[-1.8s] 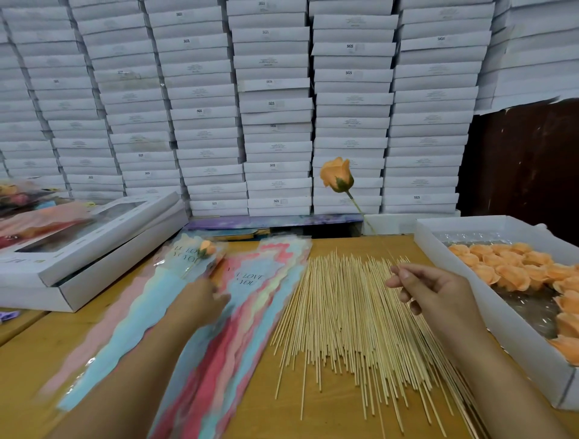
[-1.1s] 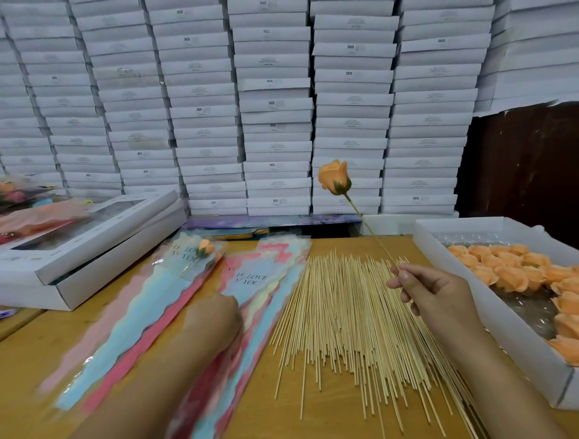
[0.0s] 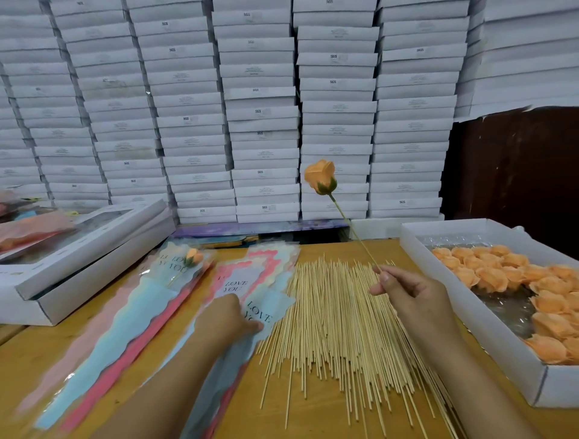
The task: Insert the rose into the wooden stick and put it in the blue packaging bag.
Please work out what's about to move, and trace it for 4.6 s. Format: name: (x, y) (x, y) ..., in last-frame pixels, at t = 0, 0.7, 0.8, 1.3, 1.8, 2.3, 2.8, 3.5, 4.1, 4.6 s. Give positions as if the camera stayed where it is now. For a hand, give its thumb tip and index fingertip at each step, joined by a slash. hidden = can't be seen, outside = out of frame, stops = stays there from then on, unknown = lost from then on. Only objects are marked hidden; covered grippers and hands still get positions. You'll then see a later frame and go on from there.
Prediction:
orange rose on a wooden stick: (320, 177) (328, 170) (317, 175) (294, 192) (301, 190) (351, 186) (399, 81) (409, 97) (389, 116) (377, 153)
blue LOVE YOU packaging bag: (233, 355) (287, 361) (299, 362) (316, 379) (317, 385) (314, 392) (317, 397) stops
left hand: (265, 322)/(240, 318) (301, 300)/(302, 295) (312, 307)/(315, 297) (321, 293)/(326, 299) (321, 308)/(326, 314) (338, 333)/(329, 311) (342, 338)/(334, 315) (333, 326)/(333, 325) (333, 325)/(332, 322) (330, 313)/(335, 324)
right hand: (381, 273)/(370, 278) (366, 293)/(352, 282) (363, 296)/(348, 288) (352, 303)/(340, 298) (355, 299)/(343, 291) (377, 281)/(365, 271) (370, 215)/(363, 202) (370, 229)/(361, 220) (361, 241)/(352, 232) (343, 266)/(336, 257)

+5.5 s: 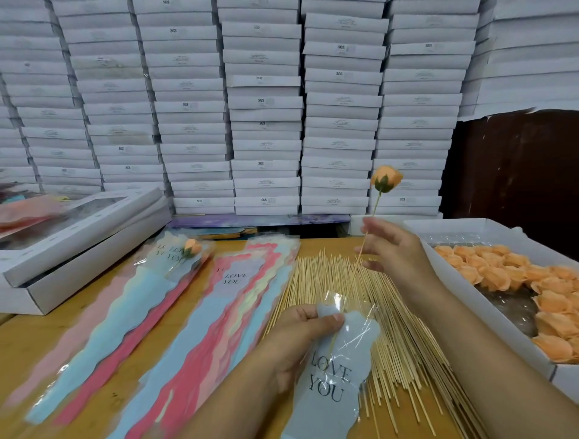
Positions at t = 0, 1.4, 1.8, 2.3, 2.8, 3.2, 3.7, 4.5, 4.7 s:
orange rose on a wooden stick: (386, 179) (349, 260) (338, 283) (335, 303) (327, 311) (324, 339) (314, 324) (353, 267) (352, 265)
blue LOVE YOU packaging bag: (327, 394) (317, 393) (318, 392) (323, 378) (321, 361) (318, 365) (317, 360) (353, 336) (352, 333)
left hand: (343, 321)/(346, 325) (340, 316)/(345, 318) (336, 315)/(342, 317) (329, 301)/(339, 320) (313, 298)/(323, 313) (310, 297)/(326, 309) (294, 278)/(311, 284) (354, 341)/(356, 341) (361, 349)/(364, 341)
right hand: (365, 237)/(363, 212) (385, 239)/(383, 236) (340, 277)/(335, 270) (336, 287)/(329, 287) (340, 290)/(326, 286) (326, 293)/(320, 287) (330, 292)/(332, 270) (353, 285)/(348, 287) (352, 281)/(347, 286)

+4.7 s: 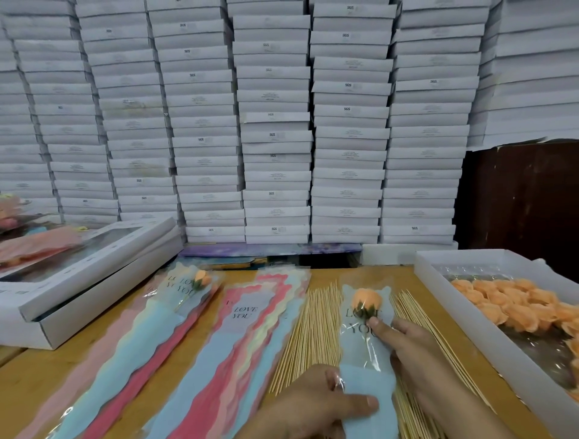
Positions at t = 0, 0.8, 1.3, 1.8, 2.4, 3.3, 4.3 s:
orange rose on a wooden stick: (365, 304) (360, 269) (378, 261) (381, 254) (265, 192) (163, 276) (163, 278)
blue LOVE YOU packaging bag: (368, 380) (352, 355) (356, 354) (360, 346) (277, 280) (141, 338) (108, 354)
left hand: (378, 400)/(381, 389) (367, 380)/(368, 370) (367, 387)/(369, 383) (364, 392)/(363, 384) (293, 293)/(296, 292) (113, 355)/(120, 376) (358, 368)/(338, 336)
right hand: (366, 321)/(361, 326) (349, 342)/(347, 342) (356, 337)/(351, 333) (364, 319)/(353, 326) (362, 325)/(348, 329) (363, 327)/(348, 328) (370, 324)/(357, 318)

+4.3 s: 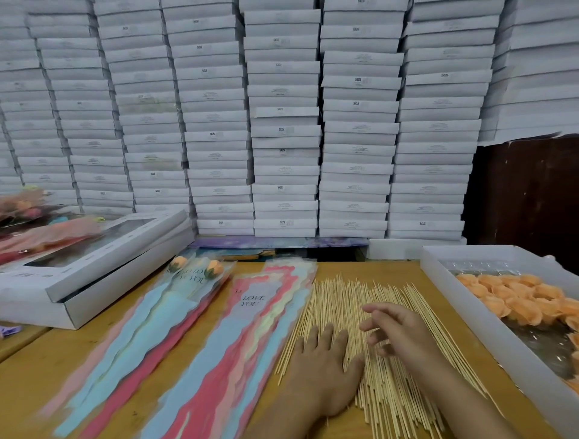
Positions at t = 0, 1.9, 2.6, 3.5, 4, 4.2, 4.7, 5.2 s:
orange rose head: hidden (554, 297) (359, 355) (321, 317) (304, 305) (299, 305) (281, 301) (278, 302)
thin wooden stick: hidden hidden hidden hidden (424, 331) (420, 321) (406, 335) (400, 338)
left hand: (360, 354)/(342, 324) (356, 348)/(342, 323) (366, 360)/(372, 329) (338, 322)/(325, 315) (320, 309)/(323, 308) (313, 308)/(316, 306) (287, 296)/(294, 298) (284, 296)/(288, 298)
right hand: (373, 313)/(360, 307) (558, 308)/(558, 307) (353, 332)/(345, 315) (383, 333)/(407, 353) (408, 295)/(404, 291) (406, 302)/(399, 290) (399, 332)/(385, 326) (398, 335)/(383, 335)

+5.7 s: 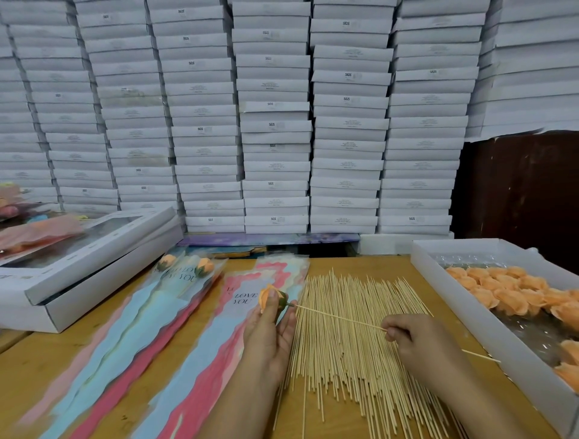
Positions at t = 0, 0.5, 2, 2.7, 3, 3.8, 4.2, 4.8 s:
orange rose head: (272, 299) (271, 299) (274, 302) (275, 302) (275, 302) (275, 303) (277, 296) (303, 249)
thin wooden stick: (394, 331) (393, 332) (397, 338) (397, 339) (396, 339) (395, 334) (397, 335) (407, 315)
left hand: (277, 292)/(281, 295) (277, 294)/(281, 295) (284, 296)/(287, 299) (284, 296)/(289, 301) (283, 296)/(288, 300) (282, 296)/(287, 300) (281, 287)/(287, 292) (252, 292)/(241, 279)
right hand: (392, 328)/(376, 327) (393, 329)/(377, 327) (373, 337)/(376, 345) (374, 334)/(374, 347) (371, 338)/(373, 336) (376, 334)/(375, 341) (378, 327)/(375, 340) (394, 309)/(390, 316)

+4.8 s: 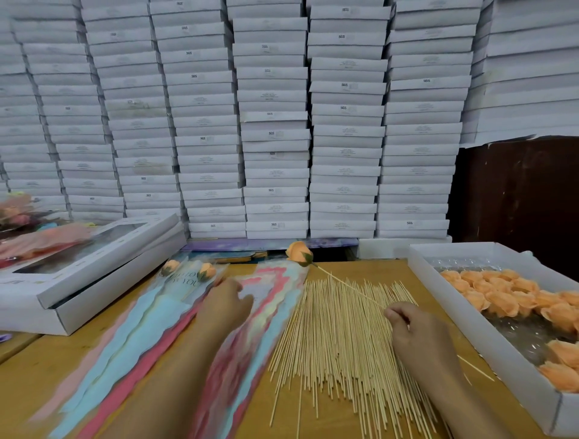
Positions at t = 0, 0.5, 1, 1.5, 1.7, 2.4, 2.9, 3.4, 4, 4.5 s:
orange rose head: (299, 253) (300, 252) (300, 251) (296, 252) (297, 246) (312, 210) (321, 200) (292, 224) (321, 218) (342, 195)
thin wooden stick: (398, 317) (398, 318) (400, 318) (395, 316) (394, 315) (381, 312) (384, 313) (376, 325) (387, 324) (391, 315)
blue LOVE YOU packaging bag: (253, 294) (247, 312) (269, 338) (267, 373) (264, 368) (319, 389) (323, 377) (342, 389) (337, 400) (337, 407)
left hand: (251, 295)/(241, 283) (230, 325)/(234, 332) (268, 346)/(257, 343) (295, 343)/(269, 329) (284, 340)/(267, 323) (342, 345)/(347, 335) (339, 354)/(333, 309) (334, 322)/(344, 331) (339, 326)/(346, 333) (357, 352)/(346, 329)
right hand: (386, 311)/(382, 317) (388, 310)/(381, 316) (388, 309)/(381, 314) (384, 308)/(378, 303) (384, 307)/(376, 302) (374, 315)/(366, 307) (381, 316)/(366, 310) (368, 327)/(358, 322) (374, 322)/(367, 310) (379, 305)/(368, 294)

